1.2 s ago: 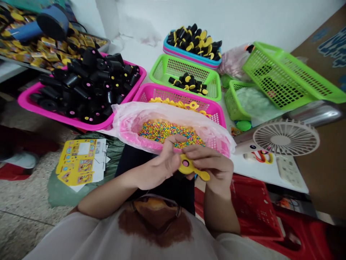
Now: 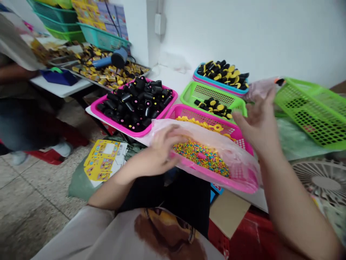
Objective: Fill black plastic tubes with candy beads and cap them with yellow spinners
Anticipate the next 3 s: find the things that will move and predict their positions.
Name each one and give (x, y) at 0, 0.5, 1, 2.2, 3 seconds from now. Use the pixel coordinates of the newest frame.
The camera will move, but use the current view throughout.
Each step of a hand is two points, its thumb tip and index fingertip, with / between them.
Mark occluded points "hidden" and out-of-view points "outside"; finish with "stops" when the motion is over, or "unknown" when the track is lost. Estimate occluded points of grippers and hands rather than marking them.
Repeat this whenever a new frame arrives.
left hand: (175, 156)/(183, 138) (125, 131)/(139, 118) (122, 123)/(142, 119) (143, 96)/(146, 89) (190, 124)/(183, 115)
right hand: (232, 118)/(267, 89) (233, 194)/(224, 180) (224, 212)/(215, 211) (212, 213)/(203, 209) (197, 175)/(197, 156)

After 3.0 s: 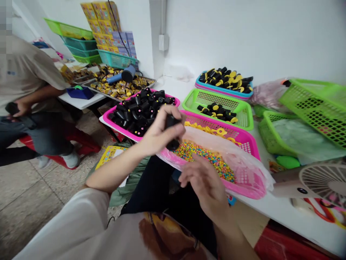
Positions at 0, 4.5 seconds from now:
black tube with pink dot: (171, 133) (158, 145)
black tube with pink dot: (177, 130) (168, 139)
left hand: (184, 128)/(179, 120) (173, 146)/(172, 136)
right hand: (194, 176)/(194, 158) (176, 149)/(169, 146)

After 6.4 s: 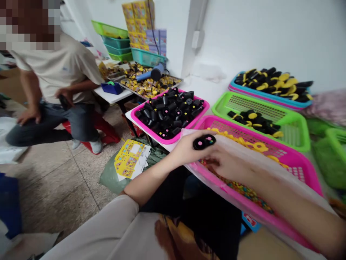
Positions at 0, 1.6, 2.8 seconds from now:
black tube with pink dot: (199, 144) (203, 146) (214, 159)
black tube with pink dot: (209, 140) (211, 144) (225, 160)
left hand: (216, 148)/(217, 136) (214, 149)/(215, 142) (240, 175)/(231, 146)

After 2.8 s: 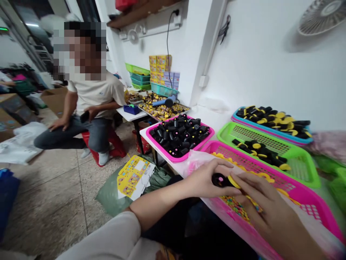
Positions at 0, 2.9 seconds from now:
black tube with pink dot: (219, 180) (218, 189)
left hand: (244, 198)/(234, 169) (246, 218)/(225, 191)
right hand: (238, 192)/(227, 174) (232, 156)/(228, 158)

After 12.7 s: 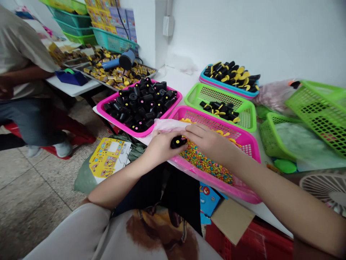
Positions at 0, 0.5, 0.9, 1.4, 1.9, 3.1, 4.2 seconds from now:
black tube with yellow dot: (177, 142) (177, 142) (176, 136) (173, 135) (177, 135) (176, 139) (185, 151)
black tube with pink dot: (184, 140) (184, 139) (184, 133) (182, 133) hidden (183, 136) (196, 150)
small pink scoop: hidden hidden hidden (186, 147) (183, 132) (190, 154) hidden
left hand: (186, 146)/(187, 135) (188, 146)/(189, 134) (189, 143)/(188, 128) (186, 141)/(184, 132) (184, 140)/(186, 134) (185, 142)/(187, 137) (203, 164)/(203, 153)
right hand: (193, 140)/(176, 137) (200, 153)/(197, 160) unknown

